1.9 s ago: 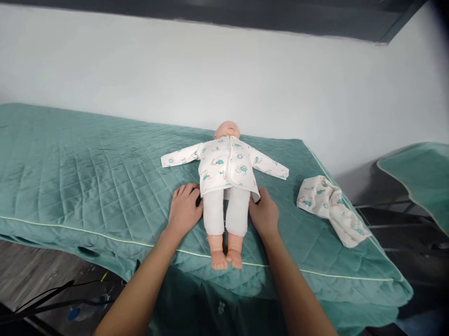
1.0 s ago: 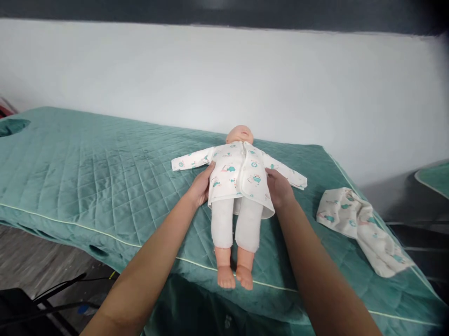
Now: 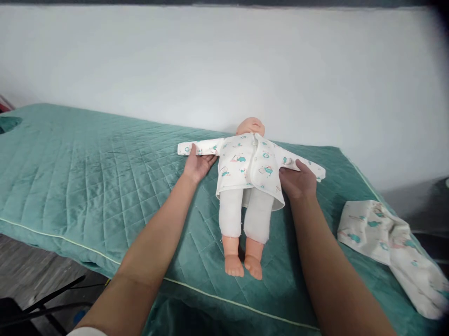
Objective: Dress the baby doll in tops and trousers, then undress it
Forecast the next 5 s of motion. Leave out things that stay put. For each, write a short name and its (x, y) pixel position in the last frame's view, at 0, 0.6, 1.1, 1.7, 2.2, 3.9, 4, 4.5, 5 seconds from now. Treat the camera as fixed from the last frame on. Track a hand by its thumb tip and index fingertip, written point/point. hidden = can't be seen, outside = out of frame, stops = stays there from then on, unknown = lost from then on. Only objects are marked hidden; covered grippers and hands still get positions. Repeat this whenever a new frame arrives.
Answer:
white printed baby top: (250, 162) (247, 162) (247, 162) (248, 162) (264, 157) (312, 196) stops
white printed baby trousers: (393, 245) (393, 245) (393, 245) (393, 245) (393, 245) (441, 270) hidden hidden hidden
left hand: (194, 142)/(209, 142) (175, 142)/(182, 138) (180, 150)/(180, 144) (234, 192)/(241, 182) (205, 165)/(203, 167) outside unknown
right hand: (296, 158)/(289, 153) (309, 170)/(311, 162) (310, 173)/(322, 162) (259, 194)/(261, 184) (292, 182)/(292, 192) outside unknown

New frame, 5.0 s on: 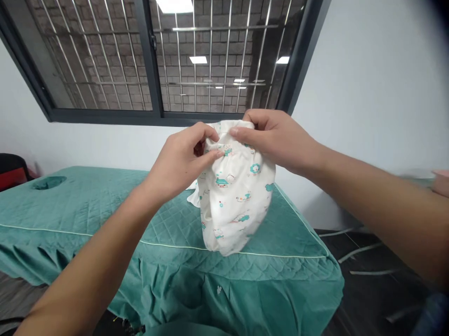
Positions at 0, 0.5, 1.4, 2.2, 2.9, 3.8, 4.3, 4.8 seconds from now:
white printed baby trousers: (234, 187) (217, 199) (213, 208) (211, 209) (213, 230) (217, 214) (214, 203) (211, 200)
left hand: (217, 153)/(211, 145) (220, 163)/(211, 166) (216, 196)/(218, 198) (217, 192)/(220, 191) (221, 214)/(220, 216) (222, 202)/(223, 200) (215, 192)/(215, 192) (211, 193)/(213, 193)
right hand: (229, 131)/(249, 140) (217, 177)/(224, 177) unknown

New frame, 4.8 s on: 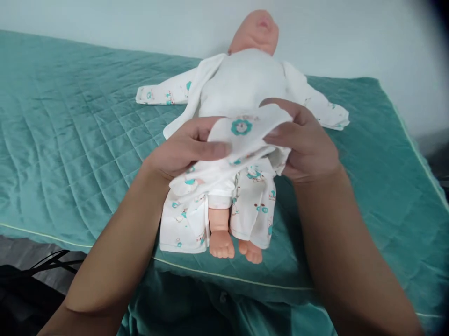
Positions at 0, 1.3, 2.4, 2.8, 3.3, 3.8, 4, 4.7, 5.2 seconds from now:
white printed baby trousers: (228, 168) (229, 173) (248, 232) (255, 247) (233, 244) (235, 243) (232, 238) (229, 184) (248, 182)
left hand: (231, 139)/(236, 129) (232, 143)/(234, 130) (231, 230)/(234, 206) (253, 299)/(234, 240) (207, 258)/(203, 242) (210, 245)/(209, 235) (202, 229)/(199, 220) (196, 145)/(193, 138) (221, 126)/(213, 141)
right hand: (248, 126)/(258, 132) (233, 131)/(227, 130) (224, 184)/(227, 173) (231, 191)/(229, 186) (230, 205)/(236, 196) (237, 210)/(242, 197) (239, 210)/(238, 195) (239, 154)/(239, 155) (263, 150)/(253, 142)

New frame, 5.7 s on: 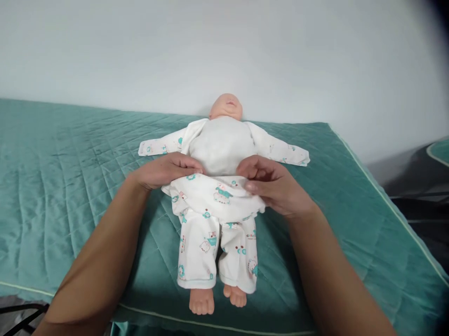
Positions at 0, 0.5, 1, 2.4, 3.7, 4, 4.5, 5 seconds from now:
white printed baby trousers: (217, 219) (216, 204) (216, 208) (215, 207) (224, 204) stops
left hand: (205, 172)/(203, 180) (193, 151)/(183, 152) (197, 159)/(189, 160) (187, 159)/(190, 157) (202, 161)/(206, 153) (196, 166)/(202, 161) (192, 155)/(192, 148) (193, 151)/(193, 153)
right hand: (243, 186)/(239, 175) (258, 158)/(260, 150) (247, 156)/(253, 151) (249, 179)/(253, 175) (245, 174)/(250, 166) (246, 173)/(248, 168) (247, 175)/(247, 174) (252, 163)/(254, 166)

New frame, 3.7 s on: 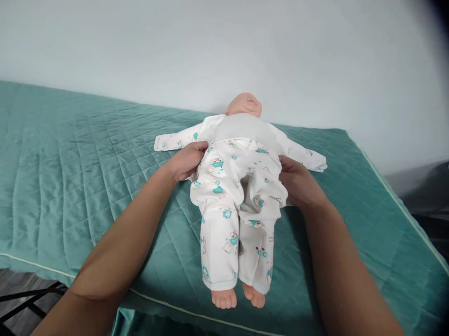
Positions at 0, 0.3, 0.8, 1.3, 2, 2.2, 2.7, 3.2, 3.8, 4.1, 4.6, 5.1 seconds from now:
left hand: (219, 158)/(224, 151) (213, 162)/(218, 159) (210, 151)/(210, 144) (210, 148)/(210, 150) (214, 146)/(221, 141) (220, 146)/(222, 141) (219, 143)/(221, 142) (220, 136)/(219, 138) (222, 135)/(221, 138) (223, 134)/(221, 135) (231, 135)/(223, 137) (222, 130)/(216, 131)
right hand: (263, 175)/(268, 167) (264, 173)/(265, 169) (266, 176)/(264, 175) (268, 165)/(270, 168) (273, 159)/(278, 155) (270, 158)/(278, 157) (267, 161)/(274, 163) (270, 152)/(274, 161) (266, 139)/(271, 155) (265, 149)/(273, 159) (262, 140)/(267, 150) (258, 129)/(267, 139)

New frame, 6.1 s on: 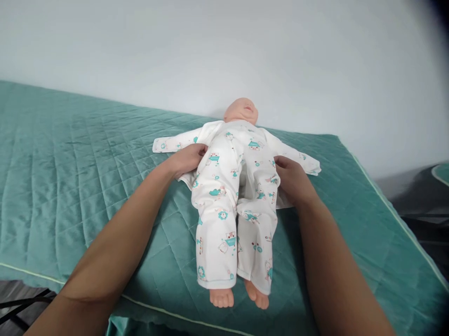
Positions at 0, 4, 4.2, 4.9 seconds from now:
right hand: (262, 161)/(266, 168) (250, 162)/(250, 158) (253, 160)/(253, 160) (255, 157)/(255, 161)

